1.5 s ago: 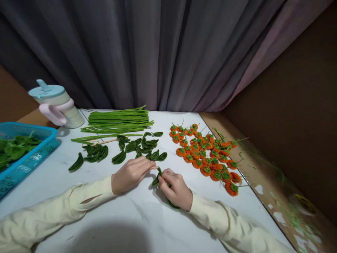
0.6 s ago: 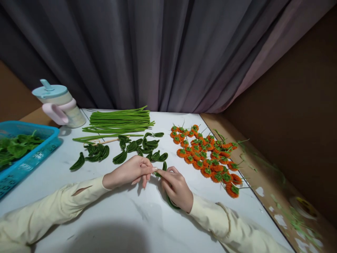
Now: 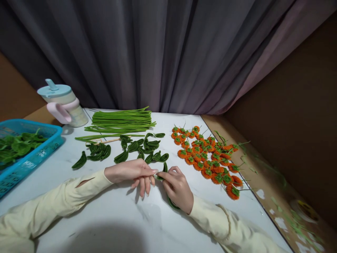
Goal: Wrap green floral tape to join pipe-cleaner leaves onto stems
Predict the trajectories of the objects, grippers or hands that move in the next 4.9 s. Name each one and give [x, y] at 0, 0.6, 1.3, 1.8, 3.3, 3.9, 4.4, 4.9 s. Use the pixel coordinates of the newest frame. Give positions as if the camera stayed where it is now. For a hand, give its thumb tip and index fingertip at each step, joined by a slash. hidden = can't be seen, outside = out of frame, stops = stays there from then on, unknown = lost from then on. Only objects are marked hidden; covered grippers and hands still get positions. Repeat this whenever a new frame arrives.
green floral tape roll: [174, 202] [174, 202] [170, 186] [174, 190] hidden [174, 206] [168, 205] [165, 203]
green pipe-cleaner leaf sprig: [163, 171] [163, 170] [159, 138] [156, 123] [161, 132] stops
left hand: [161, 174]/[152, 187] [158, 178]/[153, 184] [157, 164]/[147, 171] [155, 128]/[154, 130] [146, 181]/[152, 180] [140, 164]/[146, 161] [118, 162]/[116, 153] [115, 158]/[116, 159]
right hand: [166, 177]/[155, 175] [164, 178]/[156, 177] [163, 182]/[164, 163] [166, 184]/[162, 166] [152, 197]/[153, 189] [152, 189]/[153, 193] [150, 188]/[153, 196] [149, 188]/[154, 198]

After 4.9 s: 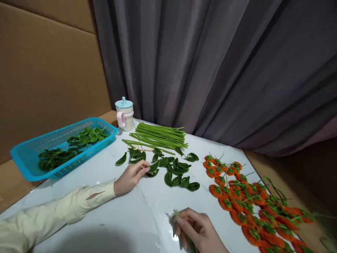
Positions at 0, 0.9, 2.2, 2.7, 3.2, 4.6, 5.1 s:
green floral tape roll: [192, 245] [209, 251] [205, 241] [205, 241] [206, 240] [208, 241] [210, 242]
green pipe-cleaner leaf: [153, 167] [182, 204] [187, 200] [187, 201] [188, 201] [182, 203] [182, 200]
left hand: [150, 169]/[150, 169] [182, 214]/[179, 214] [177, 201]/[183, 200] [175, 200]/[184, 200] [177, 202]/[183, 203] [182, 205]/[188, 205] [183, 204]/[188, 203]
right hand: [177, 216]/[177, 231] [185, 215]/[182, 221] [188, 201]/[187, 210] [187, 202]/[187, 209] [190, 204]/[191, 198] [190, 203]/[191, 206] [191, 204]/[191, 207]

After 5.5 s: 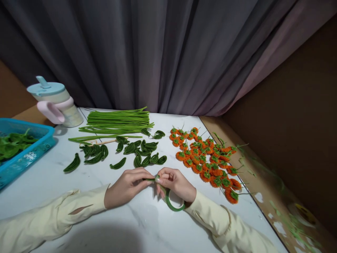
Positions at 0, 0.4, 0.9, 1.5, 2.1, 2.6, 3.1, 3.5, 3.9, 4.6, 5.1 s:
left hand: [151, 180]/[156, 180] [153, 180]/[155, 180] [150, 178]/[156, 178] [147, 183]/[155, 179] [149, 182]/[156, 177] [148, 184]/[156, 177] [151, 178]/[156, 178] [154, 174]/[155, 178] [154, 178]/[155, 181] [154, 181]/[155, 184] [152, 182]/[151, 184]
right hand: [157, 179]/[159, 180] [158, 179]/[160, 180] [159, 177]/[159, 178] [160, 179]/[156, 179] [159, 177]/[157, 180] [159, 180]/[157, 182] [158, 178]/[156, 181] [159, 179]/[157, 181] [159, 182]/[159, 181] [158, 184]/[159, 183] [158, 184]/[155, 185]

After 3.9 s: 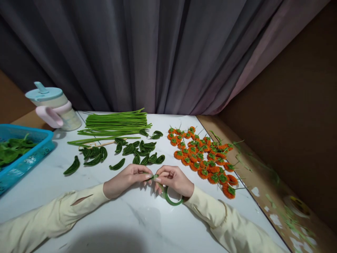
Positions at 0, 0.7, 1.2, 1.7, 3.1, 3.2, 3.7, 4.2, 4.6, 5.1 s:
green pipe-cleaner leaf: [148, 176] [149, 180] [147, 182] [147, 182] [150, 174] [149, 174] [152, 172] [150, 168] [151, 170] [147, 171]
left hand: [152, 176]/[153, 180] [152, 180]/[153, 183] [151, 180]/[150, 183] [153, 178]/[153, 181] [151, 176]/[153, 176] [151, 176]/[154, 177] [146, 175]/[153, 172] [146, 171]/[150, 169] [147, 174]/[152, 170] [142, 173]/[151, 172]
right hand: [157, 180]/[158, 179] [156, 182]/[158, 181] [157, 182]/[154, 184] [155, 181]/[153, 184] [156, 181]/[158, 174] [155, 179]/[158, 174] [157, 174]/[156, 175] [159, 173]/[157, 173] [158, 171]/[157, 170] [155, 172]/[156, 176]

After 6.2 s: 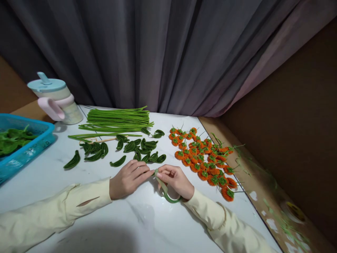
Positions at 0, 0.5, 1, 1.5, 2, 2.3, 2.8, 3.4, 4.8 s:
left hand: [144, 176]/[154, 172] [146, 178]/[154, 174] [145, 178]/[154, 175] [144, 177]/[154, 175] [142, 174]/[153, 175] [142, 175]/[153, 175] [150, 177]/[156, 173] [150, 171]/[154, 174] [145, 175]/[154, 171]

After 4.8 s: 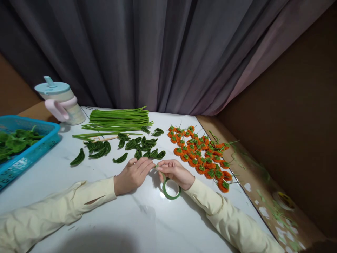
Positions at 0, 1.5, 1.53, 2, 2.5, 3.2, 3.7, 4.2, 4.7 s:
green pipe-cleaner leaf: [154, 167] [151, 174] [151, 174] [149, 176] [153, 173] [156, 170] [157, 171] [151, 170] [150, 167]
left hand: [146, 168]/[154, 165] [156, 171]/[155, 175] [156, 171]/[155, 175] [156, 174]/[155, 177] [152, 167]/[153, 173] [147, 175]/[156, 173] [142, 173]/[154, 171] [146, 176]/[154, 179] [147, 171]/[152, 173]
right hand: [158, 169]/[157, 169] [157, 174]/[159, 178] [157, 174]/[159, 178] [157, 177]/[157, 177] [160, 174]/[158, 173] [157, 174]/[158, 170] [160, 172]/[157, 172] [158, 175]/[156, 166] [157, 174]/[158, 173]

